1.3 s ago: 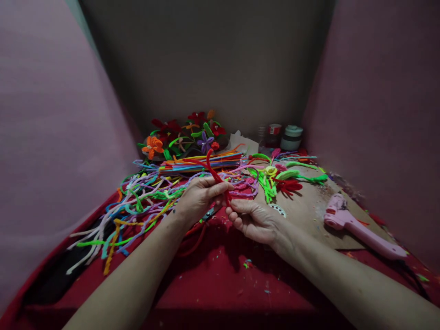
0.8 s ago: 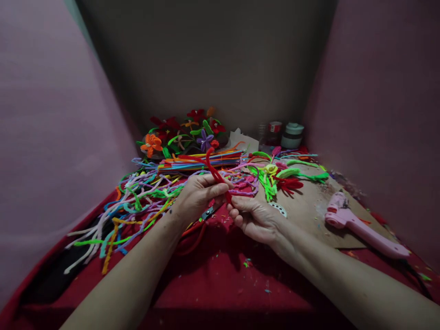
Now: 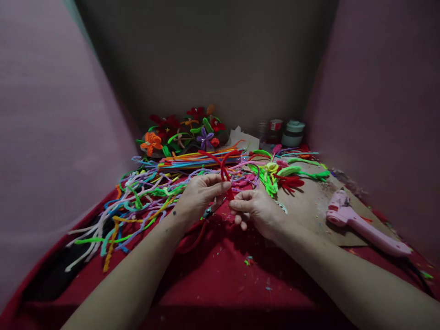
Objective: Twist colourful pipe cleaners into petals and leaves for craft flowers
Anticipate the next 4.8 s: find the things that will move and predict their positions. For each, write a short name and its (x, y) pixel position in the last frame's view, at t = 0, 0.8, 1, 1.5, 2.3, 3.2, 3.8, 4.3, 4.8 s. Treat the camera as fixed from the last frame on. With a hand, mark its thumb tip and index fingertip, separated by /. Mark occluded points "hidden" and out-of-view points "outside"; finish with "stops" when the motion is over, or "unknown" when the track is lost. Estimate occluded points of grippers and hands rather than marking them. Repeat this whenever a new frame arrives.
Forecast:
red pipe cleaner: (226, 183) (226, 185) (227, 187) (227, 185) (229, 184) (240, 186) (238, 190) (226, 200) (234, 198)
left hand: (231, 186)/(229, 191) (233, 192)/(232, 192) (233, 193)/(231, 194) (232, 192)/(232, 196) (237, 190)/(228, 202) (231, 192)/(236, 193) (228, 199)/(233, 200) (233, 199)/(220, 206) (232, 195)/(231, 199)
right hand: (226, 204)/(236, 208) (233, 200)/(231, 199) (232, 199)/(231, 199) (233, 196)/(233, 200) (235, 196)/(237, 202) (237, 198)/(242, 201) (238, 200)/(242, 205) (238, 202)/(234, 208) (238, 196)/(237, 202)

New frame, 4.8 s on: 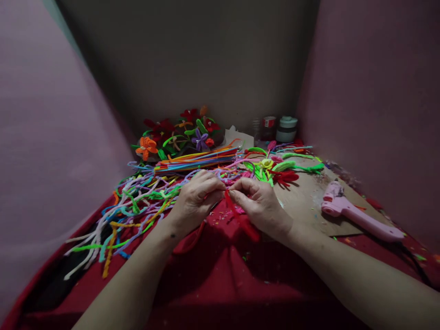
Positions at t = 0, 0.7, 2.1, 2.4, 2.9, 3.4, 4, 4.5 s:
red pipe cleaner: (228, 195) (223, 187) (236, 173) (234, 176) (234, 183) (233, 185) (234, 188) (237, 190)
left hand: (226, 193)/(225, 197) (221, 185)/(218, 193) (228, 200)/(220, 208) (226, 188)/(225, 189) (232, 197)/(232, 200) (234, 194)/(229, 208) (235, 193)/(231, 196) (239, 197)/(235, 188)
right hand: (232, 193)/(231, 199) (228, 194)/(230, 200) (240, 174)/(245, 181) (237, 180)/(242, 184) (235, 186)/(240, 191) (235, 187)/(240, 192) (234, 191)/(239, 195) (236, 186)/(241, 187)

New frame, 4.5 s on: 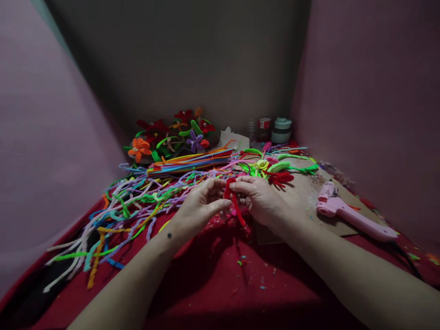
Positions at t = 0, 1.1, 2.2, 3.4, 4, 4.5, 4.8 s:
red pipe cleaner: (231, 192) (220, 181) (223, 176) (232, 189) (230, 191) (223, 191) (220, 201)
left hand: (234, 200)/(229, 190) (218, 186)/(215, 189) (220, 190)/(223, 184) (233, 201)/(227, 206) (232, 203)/(227, 208) (218, 188)/(220, 185) (223, 197)/(222, 198)
right hand: (230, 188)/(236, 189) (218, 206)/(222, 209) (225, 184)/(227, 200) (234, 178)/(238, 187) (232, 181)/(233, 188) (220, 196)/(223, 207) (217, 207)/(217, 219)

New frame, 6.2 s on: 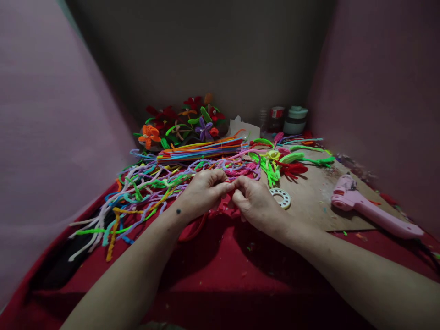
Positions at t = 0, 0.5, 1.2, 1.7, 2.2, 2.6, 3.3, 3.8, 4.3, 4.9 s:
red pipe cleaner: (232, 189) (230, 187) (231, 185) (232, 186) (232, 190) (230, 192) (228, 196) (232, 184) (242, 173) (244, 168)
left hand: (236, 185)/(227, 194) (232, 180)/(227, 186) (235, 186)/(230, 186) (234, 189)/(231, 188) (233, 183)/(228, 189) (233, 185)/(229, 184) (229, 192)/(227, 196) (232, 176)/(229, 178) (233, 186)/(232, 192) (240, 175)/(239, 181)
right hand: (233, 194)/(228, 195) (227, 195)/(232, 201) (227, 195)/(240, 199) (228, 198)/(241, 201) (229, 202)/(240, 205) (227, 205)/(239, 208) (224, 208)/(235, 212) (228, 194)/(242, 200) (235, 179)/(248, 188) (242, 167)/(247, 169)

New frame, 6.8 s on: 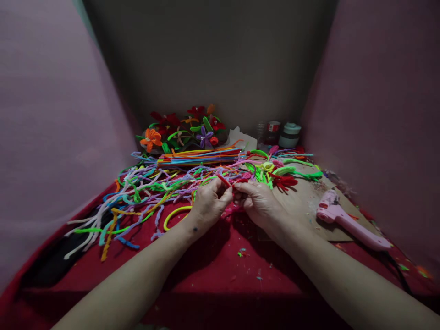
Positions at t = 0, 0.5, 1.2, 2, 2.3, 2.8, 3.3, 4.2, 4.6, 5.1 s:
right hand: (236, 187)/(238, 189) (235, 185)/(234, 185) (235, 188)/(236, 189) (234, 183)/(235, 188) (237, 181)/(241, 187) (241, 176)/(245, 182) (233, 186)/(236, 192) (234, 190)/(239, 190) (240, 179)/(242, 185) (240, 177)/(238, 186)

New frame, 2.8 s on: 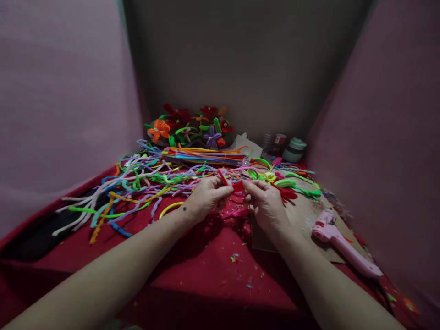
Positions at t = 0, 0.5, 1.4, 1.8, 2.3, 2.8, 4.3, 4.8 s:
red pipe cleaner: (234, 186) (235, 185) (235, 186) (236, 187) (234, 186) (238, 186) (242, 187) (244, 187)
left hand: (237, 189)/(231, 191) (236, 189)/(234, 191) (237, 190)/(232, 197) (235, 192)/(233, 199) (235, 190)/(231, 197) (235, 192)/(232, 194) (236, 197)/(233, 203) (234, 193)/(229, 206)
right hand: (246, 181)/(248, 188) (237, 189)/(239, 196) (237, 193)/(242, 195) (244, 183)/(244, 190) (245, 182)/(241, 190) (239, 188)/(238, 189) (236, 191)/(246, 200) (235, 190)/(235, 194)

